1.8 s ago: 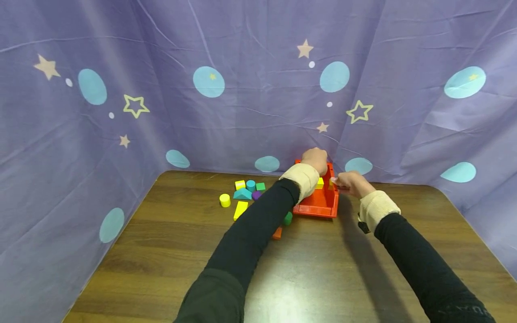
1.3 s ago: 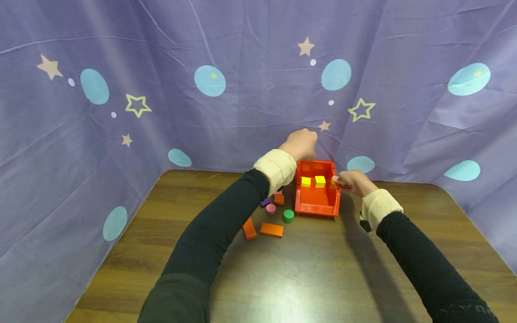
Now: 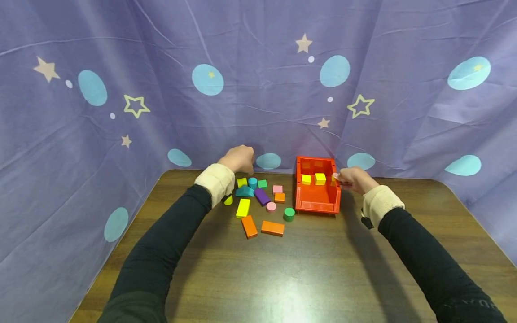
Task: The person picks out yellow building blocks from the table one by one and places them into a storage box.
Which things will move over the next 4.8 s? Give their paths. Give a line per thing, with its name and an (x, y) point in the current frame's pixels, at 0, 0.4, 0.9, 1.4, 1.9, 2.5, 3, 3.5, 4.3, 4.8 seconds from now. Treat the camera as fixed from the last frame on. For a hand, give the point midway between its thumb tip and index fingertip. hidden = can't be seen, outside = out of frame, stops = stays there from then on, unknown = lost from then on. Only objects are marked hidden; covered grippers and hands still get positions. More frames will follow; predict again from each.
yellow cylinder block: (242, 182) (242, 182) (242, 182) (243, 183) (244, 181) (243, 179) hidden hidden (244, 172) (251, 166)
left hand: (242, 169) (236, 177) (236, 179) (237, 182) (235, 181) (236, 178) (239, 179) (238, 178) (236, 172) (242, 168)

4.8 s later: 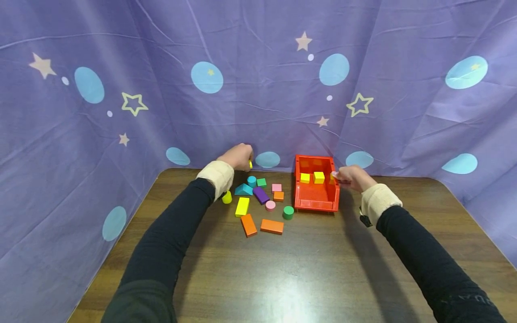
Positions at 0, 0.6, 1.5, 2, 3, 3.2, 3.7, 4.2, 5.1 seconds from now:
yellow cylinder block: (250, 165) (271, 164) (301, 164) (311, 171) hidden hidden hidden hidden hidden
left hand: (241, 167) (261, 163) (290, 164) (301, 169) (310, 173) (312, 173) (315, 173) (314, 176) (312, 179)

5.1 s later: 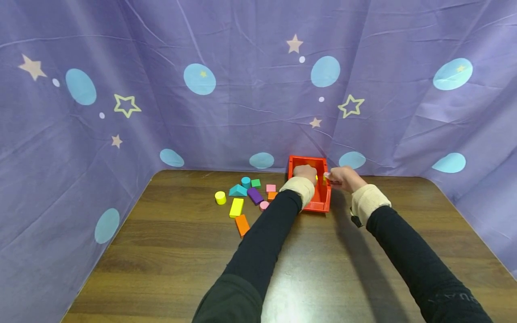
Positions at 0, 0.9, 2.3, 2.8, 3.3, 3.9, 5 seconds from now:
left hand: (305, 179) (305, 180) (305, 180) (305, 180) (306, 180) (306, 179) (274, 168)

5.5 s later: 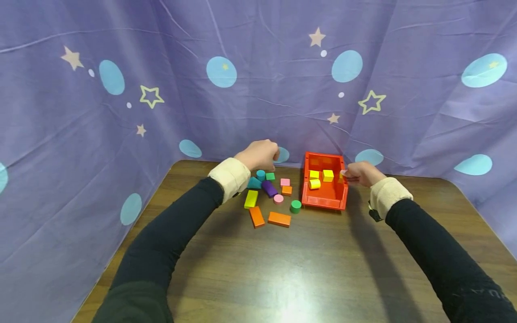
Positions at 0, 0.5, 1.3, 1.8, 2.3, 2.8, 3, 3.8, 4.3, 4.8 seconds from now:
left hand: (268, 166) (259, 171) (244, 177) (240, 183) (235, 190) (234, 193) (234, 193) (233, 192) stops

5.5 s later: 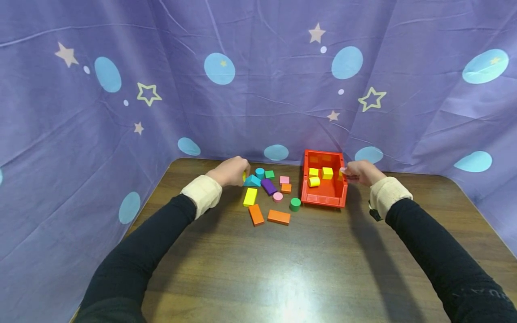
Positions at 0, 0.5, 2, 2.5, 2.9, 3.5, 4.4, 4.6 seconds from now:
yellow cylinder block: (244, 177) (249, 170) (288, 164) (302, 164) hidden hidden hidden hidden
left hand: (236, 180) (242, 173) (280, 166) (293, 164) (302, 167) (311, 168) (315, 175) (316, 178)

